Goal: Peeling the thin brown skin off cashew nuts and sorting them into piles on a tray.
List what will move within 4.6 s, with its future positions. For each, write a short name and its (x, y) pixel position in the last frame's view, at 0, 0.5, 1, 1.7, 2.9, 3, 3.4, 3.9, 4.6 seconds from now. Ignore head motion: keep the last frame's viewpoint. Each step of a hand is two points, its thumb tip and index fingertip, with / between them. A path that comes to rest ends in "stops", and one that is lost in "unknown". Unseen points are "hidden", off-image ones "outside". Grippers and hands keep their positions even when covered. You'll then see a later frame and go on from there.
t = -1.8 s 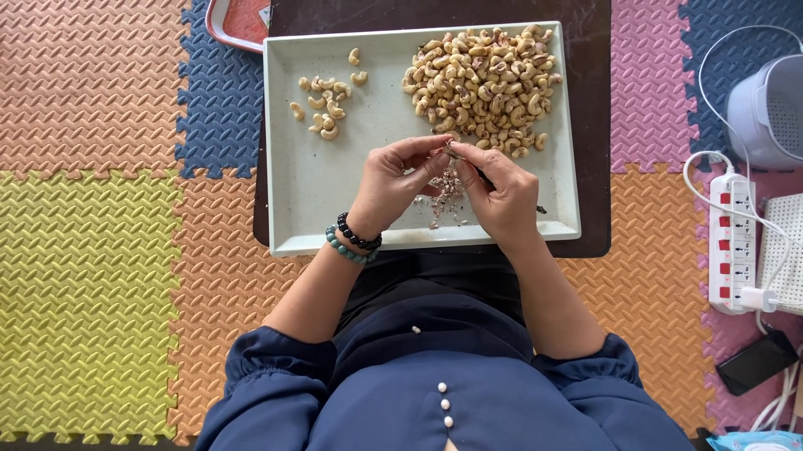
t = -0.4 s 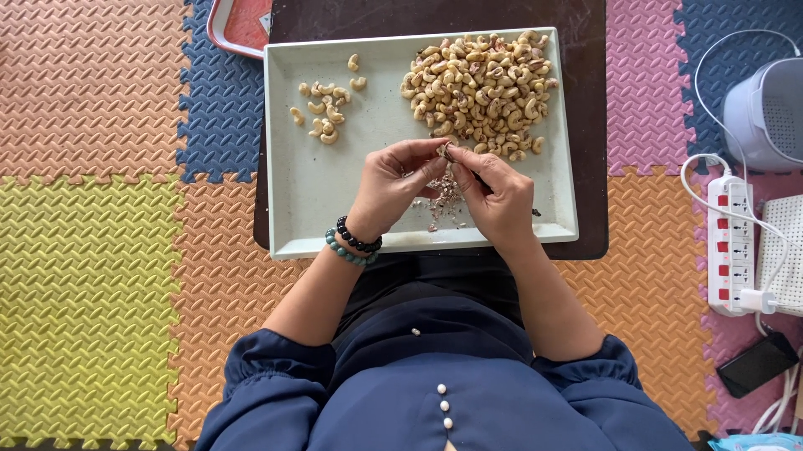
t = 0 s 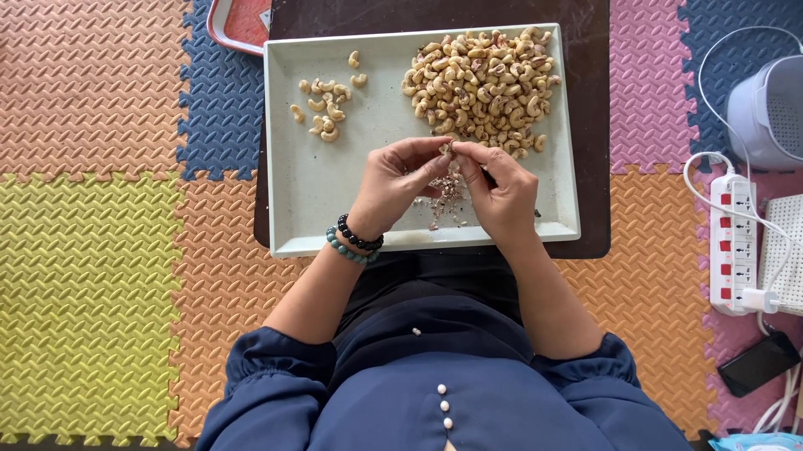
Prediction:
cashew nut: (447, 149) (445, 147) (446, 148) hidden (363, 89) stops
left hand: (448, 158)/(445, 141) (446, 157)/(445, 140) (448, 158)/(444, 141) (370, 103)/(371, 80) (452, 149)/(457, 132) (451, 149)/(456, 135) (449, 144)/(452, 145) (440, 131)/(451, 120) (440, 137)/(449, 123)
right hand: (461, 156)/(456, 148) (458, 160)/(451, 152) (456, 163)/(451, 151) (477, 152)/(473, 135) (464, 157)/(464, 135) (463, 155)/(461, 138) (463, 152)/(460, 142) (462, 148)/(457, 134) (458, 157)/(454, 145)

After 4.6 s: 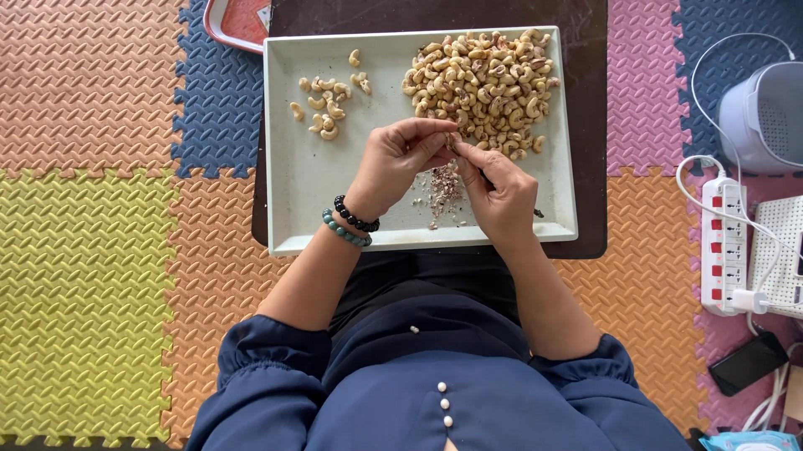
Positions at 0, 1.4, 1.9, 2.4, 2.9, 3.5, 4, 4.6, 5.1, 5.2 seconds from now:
left hand: (441, 136)/(449, 123) (441, 138)/(448, 126) (441, 136)/(449, 123) (441, 136)/(450, 125) (439, 136)/(446, 124) (439, 133)/(448, 128) (447, 145)/(450, 132) (451, 153)/(452, 120) stops

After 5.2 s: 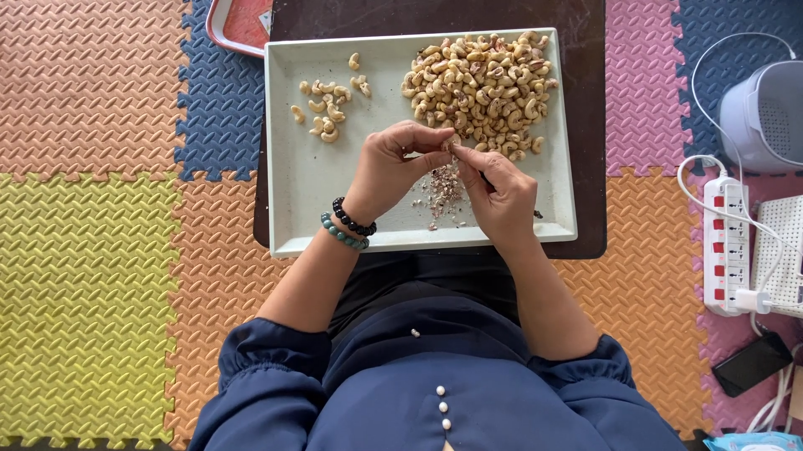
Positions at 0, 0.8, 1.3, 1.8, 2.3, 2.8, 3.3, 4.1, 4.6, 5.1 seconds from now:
left hand: (448, 158)/(445, 131) (442, 141)/(444, 133) (442, 140)/(448, 129) (439, 134)/(446, 125) (437, 134)/(439, 112) (445, 148)/(445, 121) (443, 149)/(447, 131) (440, 147)/(447, 135) (443, 147)/(445, 126) (434, 135)/(442, 125)
right hand: (461, 160)/(455, 150) (464, 157)/(455, 150) (461, 156)/(453, 149) (462, 149)/(451, 136) (457, 149)/(455, 132) (453, 154)/(452, 140) (456, 149)/(452, 138) (454, 150)/(450, 140) (457, 149)/(456, 127) (451, 153)/(446, 143)

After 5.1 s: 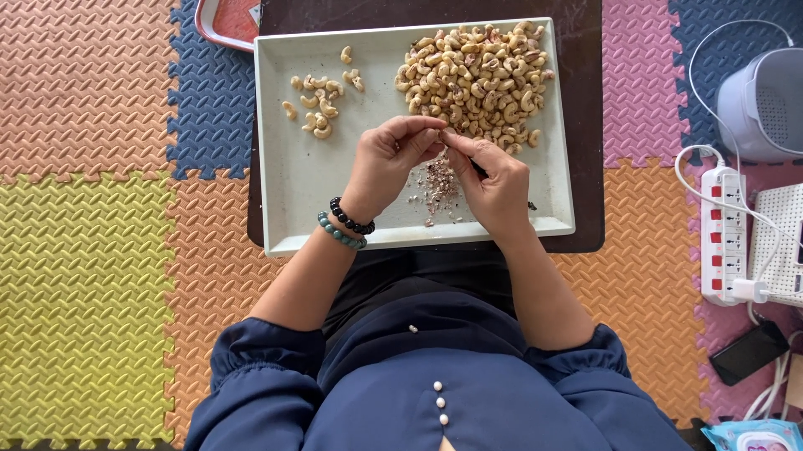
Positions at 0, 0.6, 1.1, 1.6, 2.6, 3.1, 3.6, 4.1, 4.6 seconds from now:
left hand: (430, 130)/(438, 120) (430, 129)/(441, 124) (431, 128)/(436, 122) (432, 125)/(438, 124) (431, 128)/(437, 122) (429, 127)/(436, 127) (427, 124)/(433, 108) (444, 146)/(441, 113) (446, 147)/(443, 115)
right hand: (447, 148)/(442, 139) (449, 144)/(446, 137) (441, 153)/(444, 135) (445, 146)/(441, 136) (446, 149)/(444, 133) (450, 145)/(437, 134) (460, 143)/(456, 122) (450, 147)/(450, 127) (457, 142)/(450, 132)

